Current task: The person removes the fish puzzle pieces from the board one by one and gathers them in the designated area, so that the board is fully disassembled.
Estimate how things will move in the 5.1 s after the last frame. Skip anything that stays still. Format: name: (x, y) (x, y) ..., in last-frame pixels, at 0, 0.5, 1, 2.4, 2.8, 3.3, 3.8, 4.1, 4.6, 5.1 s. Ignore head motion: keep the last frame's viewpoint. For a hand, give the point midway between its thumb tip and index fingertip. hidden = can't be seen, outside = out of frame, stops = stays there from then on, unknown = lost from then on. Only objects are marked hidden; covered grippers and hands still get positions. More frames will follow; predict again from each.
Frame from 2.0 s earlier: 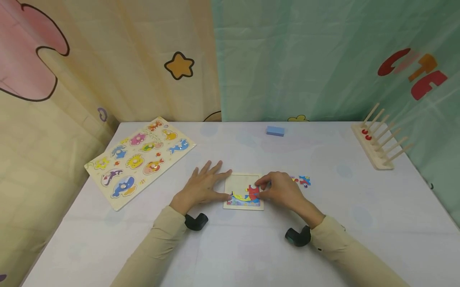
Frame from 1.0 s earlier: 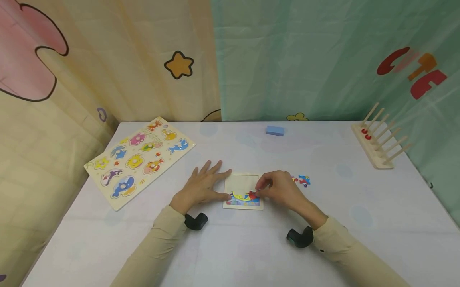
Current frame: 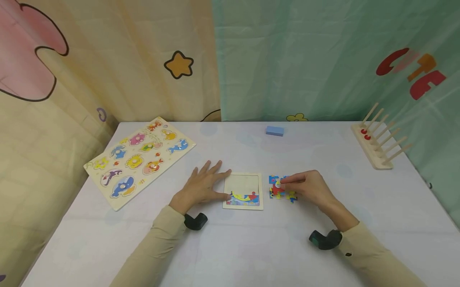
red fish-face jigsaw piece: (279, 187) (298, 189) (306, 194) hidden (306, 196) stops
blue and pink corner jigsaw piece: (231, 200) (231, 200) (231, 200) (231, 200) (231, 200) (232, 199) (231, 199) (231, 198) (234, 198) (255, 202)
right hand: (281, 186) (301, 187) (308, 191) (279, 185) (242, 193) (234, 198) (234, 198) (231, 197) (234, 193) (256, 199)

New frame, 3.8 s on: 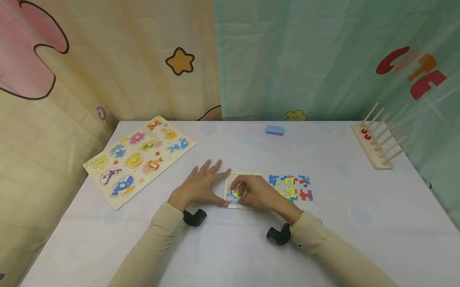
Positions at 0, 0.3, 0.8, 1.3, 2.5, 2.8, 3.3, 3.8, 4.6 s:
blue and pink corner jigsaw piece: (231, 199) (231, 198) (234, 198) (255, 202) (275, 209) (275, 210) (275, 209) hidden hidden
right hand: (234, 197) (231, 196) (234, 192) (256, 198) (277, 205) (277, 206) (276, 203) (252, 200) (246, 204)

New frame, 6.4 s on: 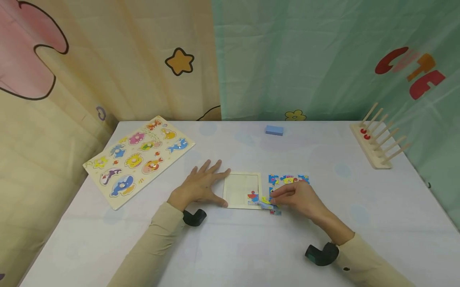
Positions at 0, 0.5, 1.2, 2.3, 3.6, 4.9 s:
yellow and blue edge jigsaw piece: (265, 203) (286, 206) (291, 209) hidden hidden (293, 209)
right hand: (270, 200) (292, 205) (295, 209) (263, 195) (253, 195) unknown

